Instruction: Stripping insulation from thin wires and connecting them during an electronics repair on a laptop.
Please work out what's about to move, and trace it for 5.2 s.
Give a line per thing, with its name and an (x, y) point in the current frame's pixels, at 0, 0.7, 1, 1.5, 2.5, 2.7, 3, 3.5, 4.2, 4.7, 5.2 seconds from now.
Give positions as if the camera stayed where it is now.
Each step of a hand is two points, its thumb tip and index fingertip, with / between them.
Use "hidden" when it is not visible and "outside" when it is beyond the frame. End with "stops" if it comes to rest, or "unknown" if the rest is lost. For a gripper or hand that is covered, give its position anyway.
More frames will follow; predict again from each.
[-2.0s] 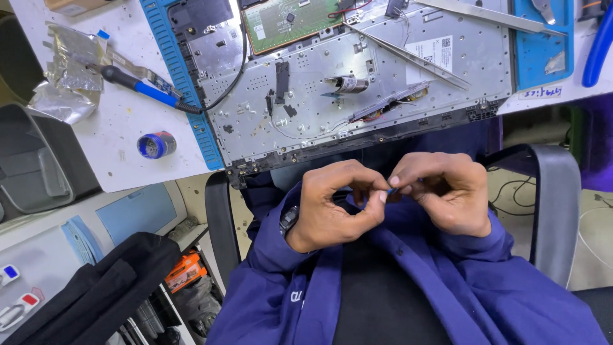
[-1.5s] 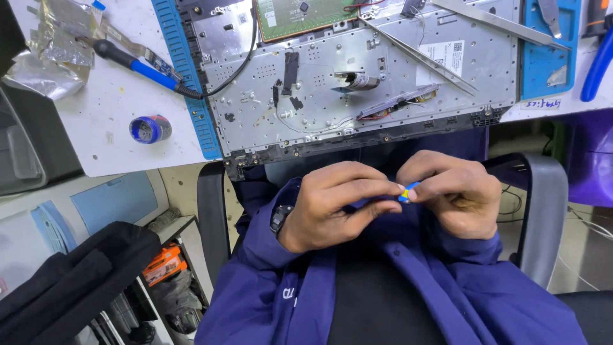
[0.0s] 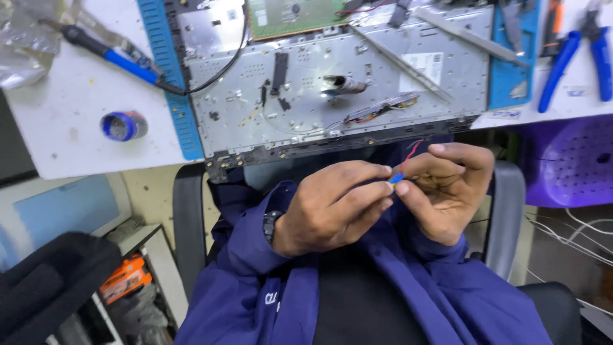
blue-wrapped coin cell battery with red and black wires: (396, 180) (367, 185) (364, 180) (337, 149) (352, 160) (332, 170) (329, 171) (332, 176) (332, 178) stops
blue-handled wire cutters: (580, 59) (580, 59) (558, 57) (490, 165) (480, 179) (415, 193) (386, 189) stops
left hand: (387, 202)/(390, 188) (366, 190)/(363, 185) (364, 193)/(357, 172) (341, 176)/(350, 166) (352, 158)/(356, 148) (345, 184)/(332, 161) (332, 189)/(325, 159) (337, 192)/(328, 169) (334, 186)/(328, 182) (334, 181)/(334, 183) (331, 182)/(330, 189)
right hand: (398, 183)/(441, 157) (554, 65)/outside (560, 63)/(600, 38) (520, 184)/(551, 136) (432, 188)/(444, 140) (387, 201)/(392, 153) (363, 197)/(369, 154) (357, 195)/(368, 152) (381, 188)/(368, 157) (392, 180)/(371, 159) (382, 197)/(372, 160)

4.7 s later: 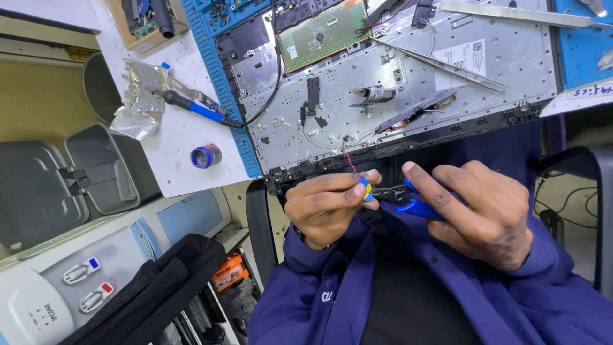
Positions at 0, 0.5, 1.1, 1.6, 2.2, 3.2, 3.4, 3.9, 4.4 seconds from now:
left hand: (369, 193)/(365, 196) (366, 194)/(361, 202) (361, 193)/(364, 199) (361, 195)/(366, 200) (359, 192)/(364, 199) (372, 217)/(358, 206) (367, 213)/(342, 193) (374, 214)/(357, 193) (374, 204)/(360, 193)
right hand: (437, 187)/(409, 167) (423, 206)/(410, 169) (413, 203)/(408, 167) (417, 196)/(409, 170) (415, 194)/(406, 166) (419, 200)/(404, 169) (417, 200)/(404, 169) (414, 195)/(405, 169) (421, 197)/(407, 169)

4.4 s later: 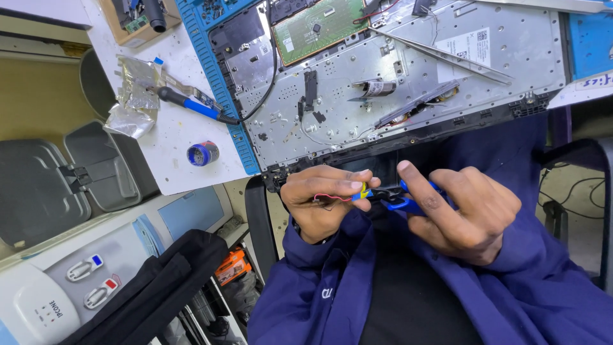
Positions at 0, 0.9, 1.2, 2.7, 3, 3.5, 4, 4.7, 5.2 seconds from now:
blue-wrapped coin cell battery with red and black wires: (363, 193) (363, 193) (362, 188) (402, 193) (413, 192) (425, 182) (421, 181) (422, 182) (419, 195)
blue-handled wire cutters: (404, 199) (405, 199) (402, 195) outside outside stops
left hand: (372, 202)/(357, 191) (372, 199)/(358, 188) (369, 190)/(357, 190) (390, 196)/(389, 187) (408, 194)/(402, 186) (411, 190)/(418, 188) (395, 190)/(410, 179) (404, 194)/(412, 180) (392, 184)/(404, 188)
right hand: (420, 194)/(406, 165) (418, 192)/(406, 162) (428, 189)/(405, 162) outside (412, 196)/(417, 183) (428, 180)/(440, 178) (423, 178)/(437, 177) (424, 181)/(432, 193) (418, 195)/(428, 198)

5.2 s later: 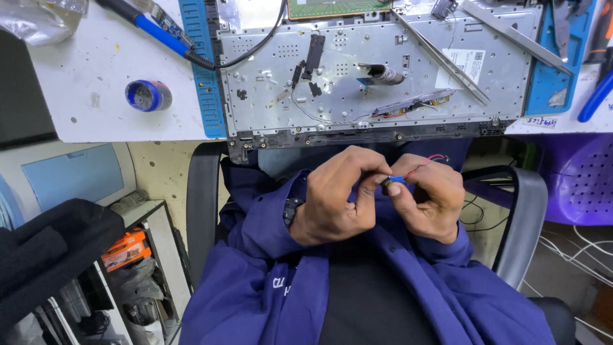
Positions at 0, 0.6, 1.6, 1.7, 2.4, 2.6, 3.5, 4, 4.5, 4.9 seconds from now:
blue-wrapped coin cell battery with red and black wires: (394, 181) (394, 169) (392, 167) (389, 166) (391, 169) (396, 168) (396, 163) (391, 169) (392, 168) (381, 176)
left hand: (379, 164)/(389, 171) (384, 167)/(394, 169) (379, 159)/(361, 174) (377, 158)/(360, 172) (392, 174)/(381, 166) (388, 169)/(372, 157) (390, 170)/(403, 176) (390, 164)/(394, 158) (375, 169)/(391, 156) (370, 163)/(383, 160)
right hand: (388, 182)/(391, 188) (392, 176)/(397, 165) (396, 177)/(392, 171) (389, 179)/(390, 173) (383, 176)/(400, 167) (375, 171)/(391, 174) (400, 163)/(398, 155) (392, 172)/(396, 159) (398, 165)/(397, 165) (391, 174)/(390, 176)

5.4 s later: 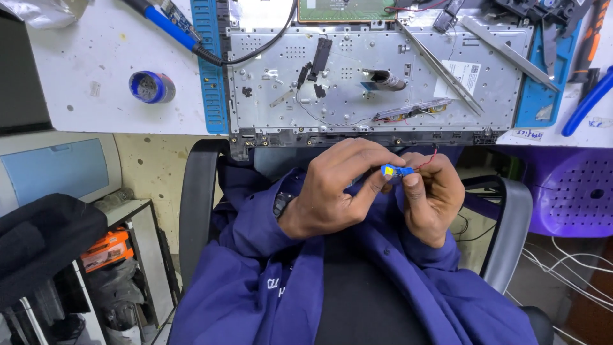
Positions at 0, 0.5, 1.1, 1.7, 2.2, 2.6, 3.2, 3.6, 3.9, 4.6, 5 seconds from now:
blue-wrapped coin cell battery with red and black wires: (396, 172) (406, 168) (410, 169) (403, 168) (404, 175) (405, 164) (410, 172) (467, 161) (431, 165) (407, 170) (407, 172)
scrap of blue and yellow plastic wrap: hidden (405, 180) (409, 179) (403, 173) (401, 178) (405, 166) (411, 176) (362, 180) (396, 175) (366, 167) (367, 168)
left hand: (391, 163)/(403, 157) (396, 167)/(407, 162) (387, 166)/(410, 164) (384, 162)/(404, 159) (398, 171)/(403, 168) (392, 159)/(396, 153) (385, 168)/(406, 161) (368, 179)/(374, 175) (403, 171)/(404, 175) (406, 166)/(408, 159) (410, 168)/(412, 156)
right hand: (409, 173)/(404, 171) (404, 169)/(407, 162) (409, 167)/(407, 164) (405, 164)/(404, 161) (411, 171)/(408, 174) (403, 157)/(401, 150) (404, 166)/(405, 166) (469, 156)/(465, 154) (433, 161)/(427, 163) (405, 174)/(418, 162) (404, 179)/(421, 166)

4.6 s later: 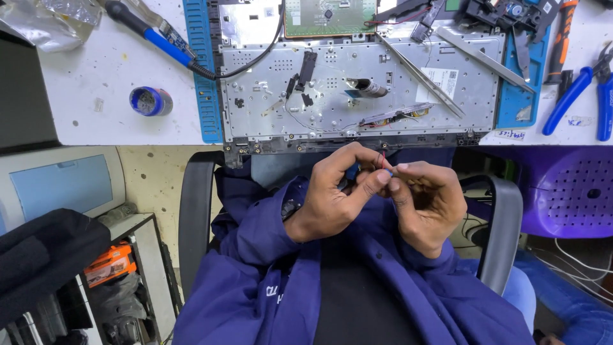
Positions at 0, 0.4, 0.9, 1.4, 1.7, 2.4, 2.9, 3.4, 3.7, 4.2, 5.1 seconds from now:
blue-wrapped coin cell battery with red and black wires: (392, 174) (391, 176) (388, 184) (393, 180) (390, 183) (381, 193) (390, 193) (392, 189) (393, 186) (394, 186) (402, 186)
left hand: (389, 171)/(391, 164) (390, 172)/(392, 161) (376, 166)/(382, 161) (397, 188)/(397, 165) (399, 191)/(400, 171) (395, 205)/(395, 185) (392, 195)/(392, 186) (394, 188)/(394, 180) (391, 185)/(394, 177) (394, 184)/(393, 177) (395, 188)/(400, 183)
right hand: (390, 179)/(403, 167) (391, 183)/(406, 171) (396, 189)/(402, 178) (399, 185)/(404, 181) (395, 188)/(422, 187) (399, 196)/(423, 195) (404, 189)/(397, 182) (387, 187)/(398, 185) (387, 182)/(398, 189) (386, 190)/(395, 190) (405, 183)/(404, 187)

